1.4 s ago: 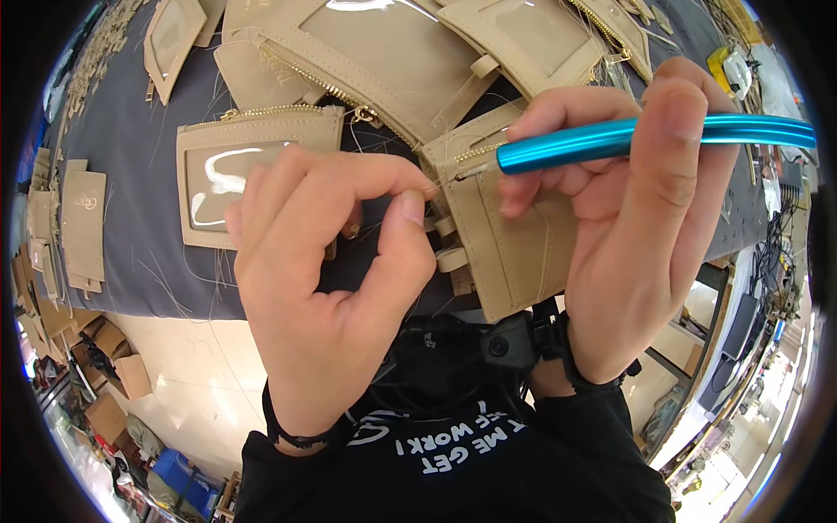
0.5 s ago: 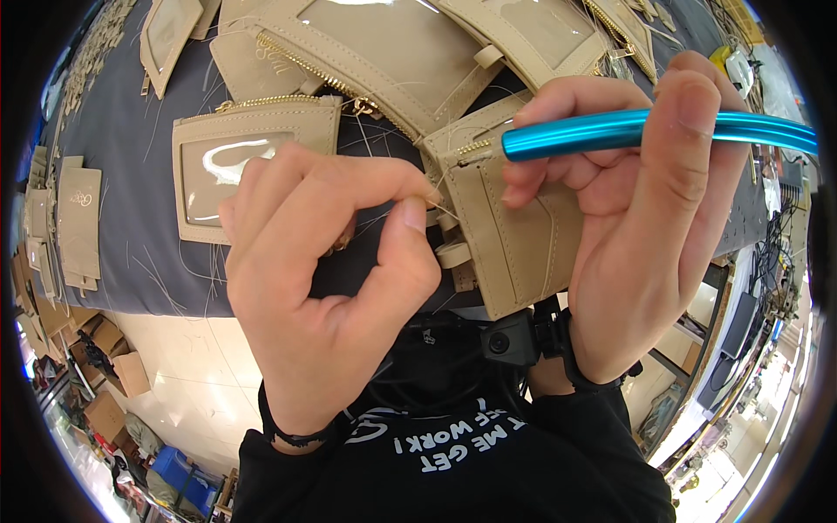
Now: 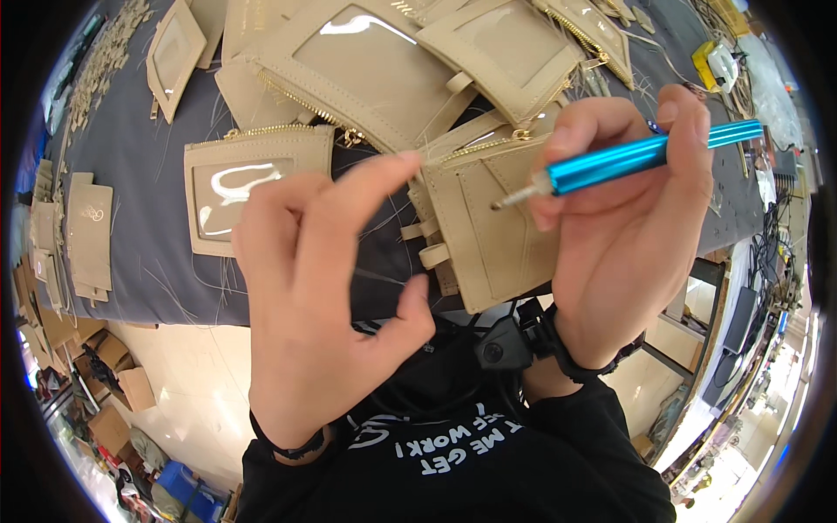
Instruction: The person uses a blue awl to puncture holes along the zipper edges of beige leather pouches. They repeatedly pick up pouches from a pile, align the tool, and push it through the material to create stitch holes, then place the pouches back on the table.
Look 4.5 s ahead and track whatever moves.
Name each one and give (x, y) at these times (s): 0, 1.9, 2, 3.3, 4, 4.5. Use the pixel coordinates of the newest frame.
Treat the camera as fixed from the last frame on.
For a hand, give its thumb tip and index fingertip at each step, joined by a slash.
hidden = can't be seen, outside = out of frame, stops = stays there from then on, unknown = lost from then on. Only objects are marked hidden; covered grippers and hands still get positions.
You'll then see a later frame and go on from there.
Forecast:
blue pen-shaped awl: (641, 157) (642, 139) (640, 139) (627, 150) stops
beige zippered pouch: (255, 190) (243, 220) (242, 216) (253, 211) stops
left hand: (393, 289)/(395, 184) (404, 246)/(369, 206) (408, 253)/(371, 217) (389, 228)/(390, 217) (376, 257)/(382, 234) (386, 295)/(369, 295)
right hand: (708, 119)/(653, 99) (706, 100)/(641, 70) (706, 99)/(640, 70) (728, 135)/(637, 104) (720, 132)/(637, 96) (702, 124)/(627, 102)

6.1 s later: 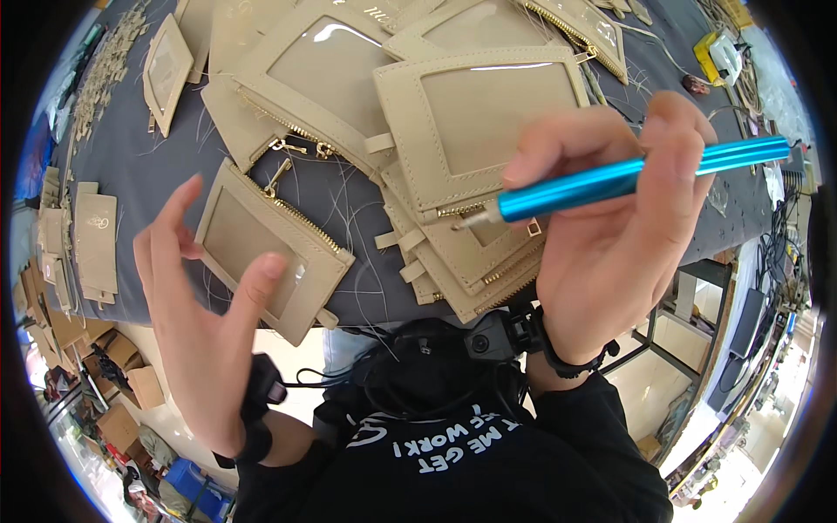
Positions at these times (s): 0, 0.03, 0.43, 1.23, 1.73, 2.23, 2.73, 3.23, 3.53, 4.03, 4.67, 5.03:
blue pen-shaped awl: (634, 177) (641, 185) (713, 260) (769, 343) (680, 201) (597, 130) (576, 123) (571, 122) (571, 118) (654, 127) (730, 310) (728, 267)
beige zippered pouch: (271, 251) (267, 254) (236, 257) (506, 186) (481, 208) (481, 208) (481, 208) (481, 208) (481, 208) (481, 208) (371, 81) (489, 130)
left hand: (287, 263)/(231, 209) (272, 262)/(210, 211) (218, 260)/(153, 235) (516, 277)/(521, 149) (364, 166)/(353, 138) (321, 167)/(335, 175) (315, 181)/(329, 189) (317, 192)/(329, 199) (324, 209)/(331, 212) (340, 201)/(338, 138) (211, 125)/(214, 104) (367, 197)/(357, 144)
right hand: (725, 177)/(645, 110) (726, 179)/(653, 113) (774, 244)/(746, 208) (807, 327)/(796, 318) (760, 176)/(693, 116) (690, 82)/(597, 55) (639, 69)/(580, 57) (699, 140)/(589, 66) (691, 108)/(592, 51) (648, 85)/(598, 78) (773, 291)/(754, 267) (776, 247)/(751, 222)

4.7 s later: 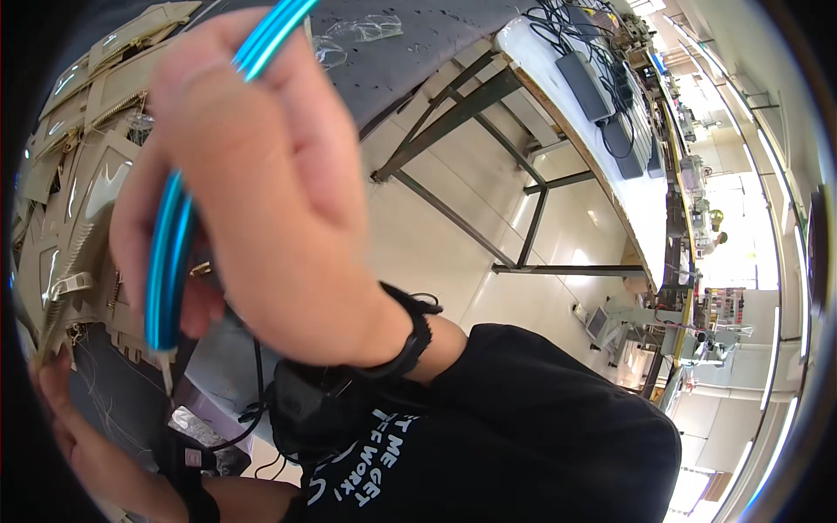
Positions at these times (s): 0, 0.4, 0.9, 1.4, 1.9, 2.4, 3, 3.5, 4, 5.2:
blue pen-shaped awl: (203, 137) (152, 136) (117, 161) (110, 171) (102, 203) (106, 206) (94, 227) (107, 190) (349, 59) (408, 82)
beige zippered pouch: (72, 275) (106, 242) (131, 249) (131, 249) (131, 249) (131, 249) (131, 249) (131, 249) (136, 222) hidden
stack of beige zippered pouches: (146, 292) (146, 292) (146, 292) (146, 292) (146, 292) (146, 292) (146, 292) (146, 292) (151, 249) (80, 176)
left hand: (51, 369)/(49, 355) (108, 340)/(85, 317) (161, 330)/(126, 338) (137, 348)/(123, 333) (118, 362)/(124, 347) (116, 362)/(124, 348) (130, 376)/(135, 362) (109, 366)/(92, 347) (193, 272)/(118, 192) (95, 212)/(70, 126)
right hand: (170, 62)/(171, 85) (126, 67)/(131, 89) (105, 73)/(99, 118) (84, 105)/(103, 131) (45, 159)/(97, 135) (38, 169)/(96, 113) (37, 193)/(94, 162) (69, 118)/(92, 137) outside/(313, 11) (440, 23)/(398, 38)

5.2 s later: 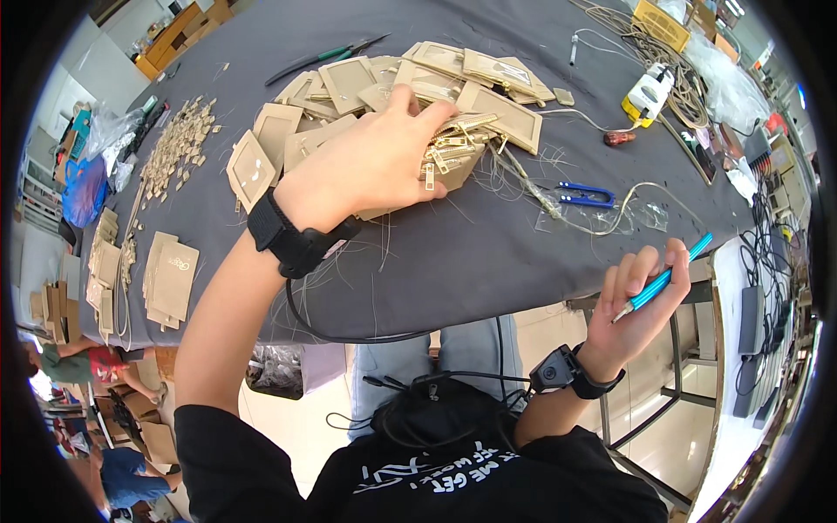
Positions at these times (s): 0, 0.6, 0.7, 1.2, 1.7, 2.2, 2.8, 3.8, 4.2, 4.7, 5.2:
blue pen-shaped awl: (660, 281) (665, 275) (659, 271) (662, 264) (562, 240) (555, 229) (503, 241) (519, 241) (517, 241) (530, 244) (540, 248)
stack of beige zippered pouches: (442, 154) (416, 92) (422, 113) (466, 121) (492, 163) (491, 184) (471, 198) hidden hidden hidden hidden
beige zippered pouch: (250, 170) (250, 170) (250, 170) (250, 170) (250, 170) (250, 170) (250, 170) (250, 170) (250, 170) (214, 185) (206, 261)
beige zippered pouch: (277, 131) (277, 131) (277, 131) (277, 131) (277, 131) (277, 131) (277, 131) (277, 131) (277, 131) (268, 142) (252, 189)
stack of flat beige leather panels: (170, 278) (170, 278) (170, 278) (170, 278) (170, 278) (170, 278) (170, 278) (166, 273) (149, 261) stops
left hand: (436, 186)/(448, 111) (420, 127)/(416, 76) (419, 142)/(416, 95) (473, 151)/(445, 128) (491, 213)/(469, 142) (473, 227)/(470, 150) (470, 231)/(467, 161) (175, 265)/(147, 245) (213, 183)/(198, 204) (221, 175)/(216, 164) (197, 256)/(189, 241)
right hand: (690, 256)/(669, 254) (681, 257)/(664, 240) (672, 255)/(658, 231) (672, 246)/(662, 220) (565, 210)/(576, 168) (545, 207)/(569, 166) (488, 236)/(509, 171) (502, 228)/(516, 172) (499, 231)/(510, 175) (514, 229)/(518, 178) (531, 230)/(535, 179)

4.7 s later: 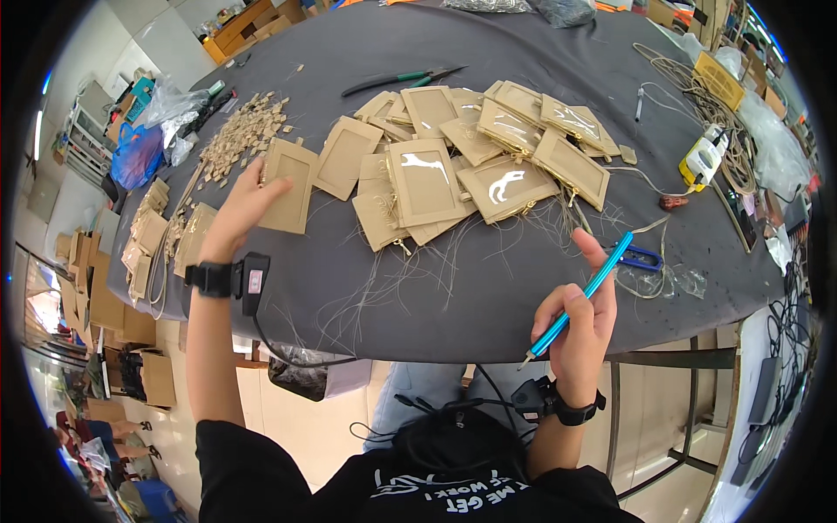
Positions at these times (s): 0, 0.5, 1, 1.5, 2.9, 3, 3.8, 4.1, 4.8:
blue pen-shaped awl: (579, 298) (588, 303) (647, 324) (655, 336) (534, 260) (532, 260) (550, 269) (553, 272) (640, 349)
beige zippered pouch: (286, 187) (273, 260) (414, 253) (470, 260) (504, 307) (504, 307) (504, 307) (504, 307) (535, 298)
beige zippered pouch: (347, 157) (330, 202) (335, 215) (340, 228) stops
left hand: (294, 178)/(289, 166) (262, 252)/(256, 236) (371, 244)/(400, 217) (438, 238)/(428, 226) (443, 296)/(449, 293) (443, 297)/(449, 293) (444, 304)/(448, 299) (440, 304)/(444, 291) (476, 316)/(481, 298)
right hand: (568, 282)/(578, 235) (583, 286)/(593, 238) (657, 306)/(660, 268) (673, 316)/(673, 277) (546, 245)/(551, 236) (544, 248)/(549, 237) (568, 235)/(565, 227) (575, 238)/(568, 231) (682, 312)/(650, 305)

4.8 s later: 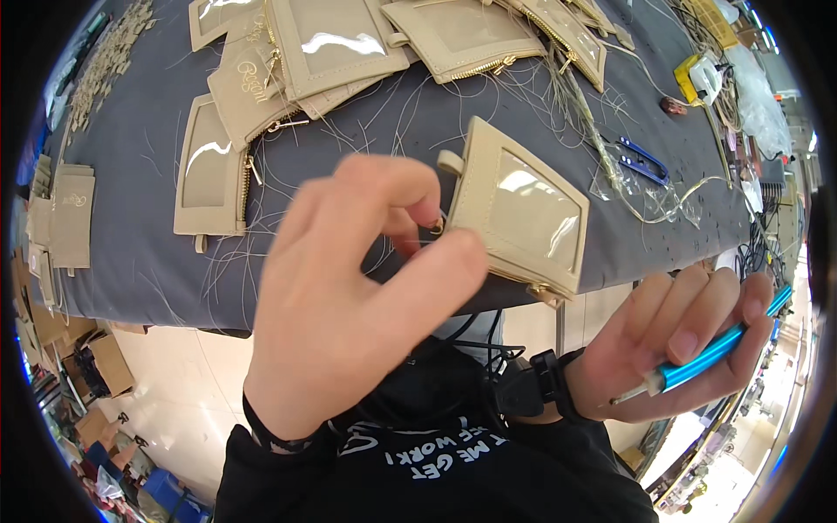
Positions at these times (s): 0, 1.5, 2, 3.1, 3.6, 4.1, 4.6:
blue pen-shaped awl: (713, 350) (562, 202) (560, 209) (629, 257) (661, 313) (669, 320) (686, 344)
beige zippered pouch: (212, 170) (212, 170) (212, 170) (214, 167) (215, 167) (167, 191) (473, 203)
left hand: (426, 248)/(439, 224) (373, 232)/(391, 225) (365, 253)/(375, 237) (220, 220)/(167, 220) (235, 207)/(170, 218) (146, 234)/(165, 245) (452, 324)/(456, 249)
right hand: (767, 311)/(750, 299) (609, 140)/(585, 153) (606, 142)/(585, 150) (676, 226)/(635, 206) (721, 294)/(672, 262) (729, 307)/(685, 271) (737, 338)/(748, 264)

